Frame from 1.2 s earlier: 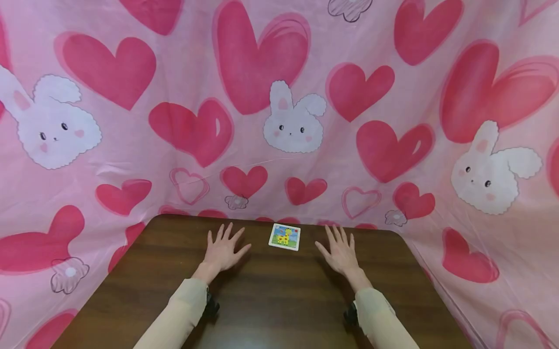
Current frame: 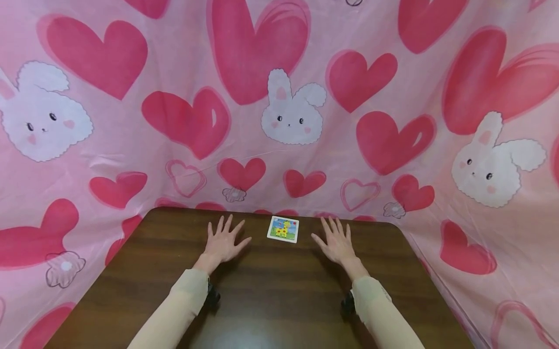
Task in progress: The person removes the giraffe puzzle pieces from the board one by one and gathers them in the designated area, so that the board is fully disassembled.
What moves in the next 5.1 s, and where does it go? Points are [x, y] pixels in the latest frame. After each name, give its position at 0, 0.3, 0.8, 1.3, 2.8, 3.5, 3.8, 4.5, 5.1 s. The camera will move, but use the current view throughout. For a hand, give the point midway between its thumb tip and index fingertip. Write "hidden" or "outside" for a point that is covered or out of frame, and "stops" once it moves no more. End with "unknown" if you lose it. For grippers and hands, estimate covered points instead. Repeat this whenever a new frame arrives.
giraffe puzzle board: [283, 229] [283, 229] [283, 229] [283, 229] [274, 241] [260, 250] [254, 254] [247, 259] [245, 262]
blue and white puzzle piece: [277, 221] [277, 221] [277, 221] [277, 221] [267, 233] [252, 241] [247, 245] [239, 250] [237, 252]
yellow giraffe head puzzle piece: [285, 223] [285, 223] [285, 223] [285, 223] [275, 233] [262, 242] [256, 245] [249, 251] [247, 252]
blue puzzle piece with red sun: [293, 225] [293, 225] [293, 225] [293, 225] [284, 234] [271, 243] [265, 246] [258, 251] [257, 253]
left hand: [245, 233] [248, 232] [261, 232] [270, 232] [263, 250] [248, 256] [243, 258] [236, 264] [234, 265]
right hand: [318, 228] [317, 228] [307, 231] [298, 233] [284, 246] [271, 257] [265, 262] [258, 268] unknown

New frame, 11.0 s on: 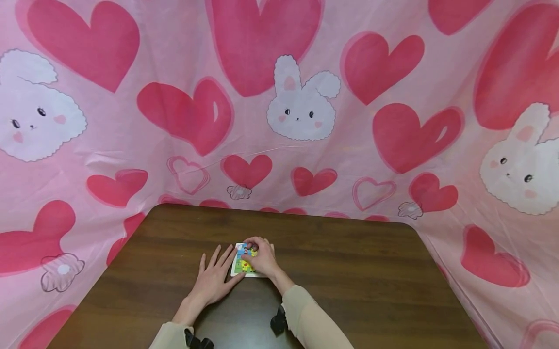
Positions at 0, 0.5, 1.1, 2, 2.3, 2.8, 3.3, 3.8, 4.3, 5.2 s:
blue and white puzzle piece: [245, 247] [247, 248] [249, 247] [270, 238] [282, 236] [294, 236] stops
right hand: [241, 253] [241, 254] [243, 251] [271, 240] [284, 238] [295, 237] [295, 238] [293, 239] [281, 239] [250, 252]

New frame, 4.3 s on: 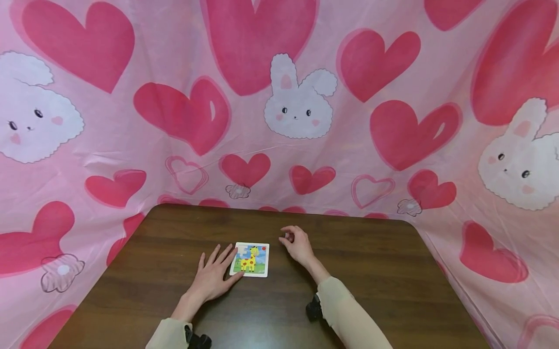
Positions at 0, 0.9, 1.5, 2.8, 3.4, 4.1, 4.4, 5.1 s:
yellow giraffe head puzzle piece: [252, 249] [252, 249] [251, 249] [251, 249] [251, 250] [253, 248] [254, 246] [272, 240]
right hand: [280, 237] [250, 251] [244, 255] [246, 253] [248, 254] [249, 252] [251, 250] [270, 243]

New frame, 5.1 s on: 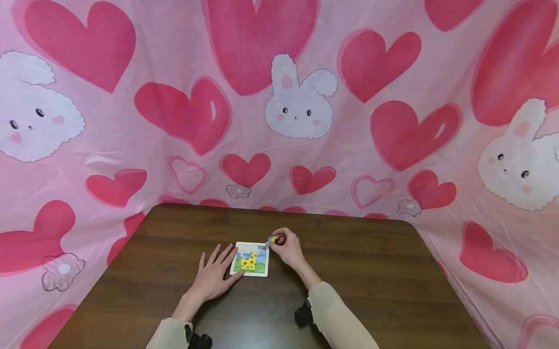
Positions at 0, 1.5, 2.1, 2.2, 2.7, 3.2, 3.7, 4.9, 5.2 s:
yellow giraffe head puzzle piece: [273, 239] [321, 235] stops
right hand: [270, 242] [324, 238] [322, 240] [321, 240] [319, 237] [304, 239] [284, 246] [257, 258] [257, 256]

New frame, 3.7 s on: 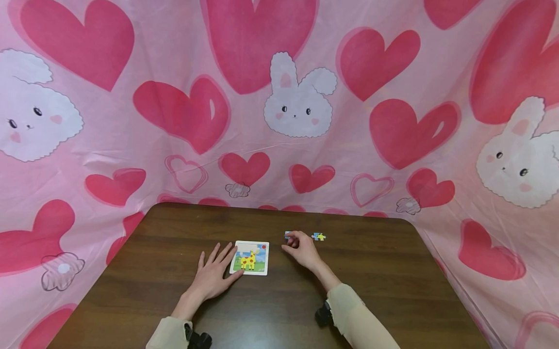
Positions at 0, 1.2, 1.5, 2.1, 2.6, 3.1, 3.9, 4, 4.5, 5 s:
blue puzzle piece with red sun: [262, 248] [263, 250] [263, 250] [263, 249] [263, 247] [262, 248] [266, 244] [268, 242] [277, 236] [295, 234]
right hand: [283, 245] [257, 257] [257, 255] [257, 255] [258, 252] [258, 252] [262, 248] [264, 246] [274, 240] [293, 236]

